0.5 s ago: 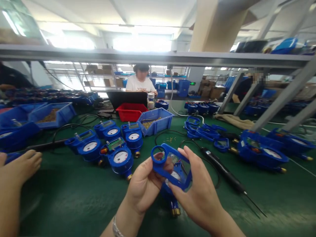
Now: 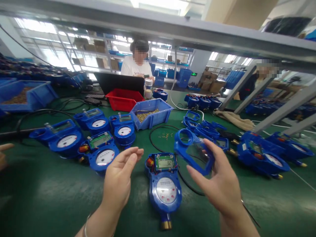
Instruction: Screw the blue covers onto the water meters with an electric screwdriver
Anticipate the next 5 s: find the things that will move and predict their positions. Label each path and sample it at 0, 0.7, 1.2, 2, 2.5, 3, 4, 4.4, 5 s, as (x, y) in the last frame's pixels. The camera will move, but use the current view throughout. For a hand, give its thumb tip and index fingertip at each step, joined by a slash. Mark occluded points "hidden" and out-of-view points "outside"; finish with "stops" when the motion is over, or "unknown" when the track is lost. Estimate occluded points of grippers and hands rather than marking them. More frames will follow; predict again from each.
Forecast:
blue meter cover with clear window: (195, 151) (193, 132) (188, 137) (160, 158) (161, 160) (160, 162) (162, 163) (169, 166) (167, 189)
blue water meter: (164, 184) (165, 191) (163, 193) (171, 198) (171, 197) (170, 197) (168, 191) (166, 167) (165, 178)
left hand: (139, 153)/(140, 150) (149, 156)/(153, 157) (149, 156)/(153, 156) (143, 158)/(152, 157) (140, 156)/(152, 155) (158, 163)/(155, 155) (162, 164)/(159, 157) (167, 177)/(158, 146) (153, 169)/(149, 156)
right hand: (189, 165)/(199, 142) (194, 141)/(201, 126) (189, 146)/(192, 128) (168, 169)/(159, 147) (167, 171)/(158, 150) (167, 174)/(158, 156) (166, 149)/(162, 158) (178, 158)/(171, 143) (177, 184)/(174, 160)

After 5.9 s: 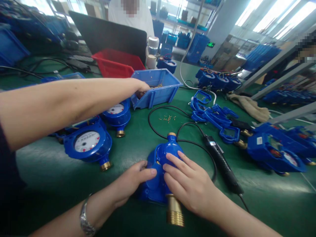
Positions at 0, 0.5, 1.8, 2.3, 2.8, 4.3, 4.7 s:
blue water meter: (162, 172) (156, 162) (150, 148) (150, 147) (150, 148) (149, 146) (141, 147)
left hand: (160, 170)/(160, 166) (155, 162)/(159, 161) (144, 146)/(149, 148) (144, 146)/(149, 149) (144, 146)/(149, 150) stops
right hand: (168, 183)/(164, 178) (159, 162)/(156, 163) (162, 142)/(163, 143) (169, 125)/(167, 126) (167, 126)/(167, 124) (175, 119)/(175, 120) (143, 169)/(139, 169)

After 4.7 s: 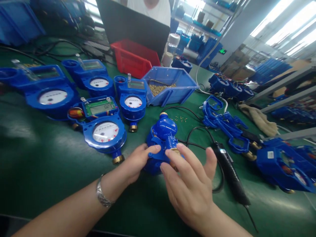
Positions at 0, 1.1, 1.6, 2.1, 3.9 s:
blue water meter: (162, 146) (188, 158) (200, 156) (197, 152) (203, 162)
black electric screwdriver: (231, 174) (241, 170) hidden hidden (299, 181)
left hand: (163, 145)/(163, 148) (166, 153)/(166, 153) (177, 159)/(171, 156) (174, 157)/(170, 154) (178, 160)/(170, 157)
right hand: (168, 171)/(162, 169) (237, 164)/(243, 154) unknown

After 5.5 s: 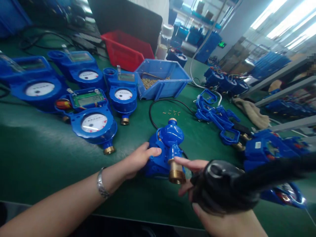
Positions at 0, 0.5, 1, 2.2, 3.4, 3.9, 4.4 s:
black electric screwdriver: (225, 188) (258, 196) hidden hidden hidden hidden hidden
left hand: (163, 148)/(161, 148) (163, 147)/(161, 147) (164, 149)/(163, 146) (154, 119)/(155, 119) (152, 136)/(154, 136) (158, 146)/(160, 153) (159, 146)/(159, 148)
right hand: (190, 198)/(184, 162) (216, 195)/(210, 171) unknown

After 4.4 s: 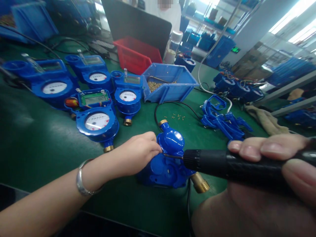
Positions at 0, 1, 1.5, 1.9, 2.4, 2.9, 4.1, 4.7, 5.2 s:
blue water meter: (167, 162) (167, 160) (165, 159) (168, 158) (170, 162) (164, 159) (186, 165) (189, 171) (185, 168)
black electric screwdriver: hidden (206, 122) (214, 113) (218, 146) (220, 165) (225, 176) stops
left hand: (158, 150)/(158, 153) (161, 164)/(155, 148) (160, 162)/(154, 148) (158, 162)/(149, 151) (192, 181)/(195, 156) (194, 198)/(191, 164) (206, 160)/(202, 153) (215, 175)/(205, 163) (209, 163)/(201, 153)

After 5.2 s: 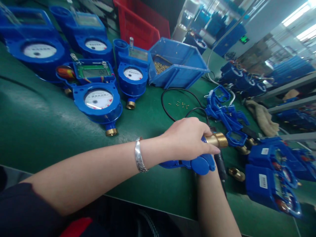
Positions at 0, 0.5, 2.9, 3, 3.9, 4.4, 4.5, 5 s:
blue water meter: (190, 155) (184, 146) (129, 134) stops
blue water meter: (270, 188) (270, 188) (263, 191) (260, 190) (229, 208) (168, 164) (168, 164) (171, 167)
left hand: (221, 152)/(210, 142) (200, 180)/(202, 138) unknown

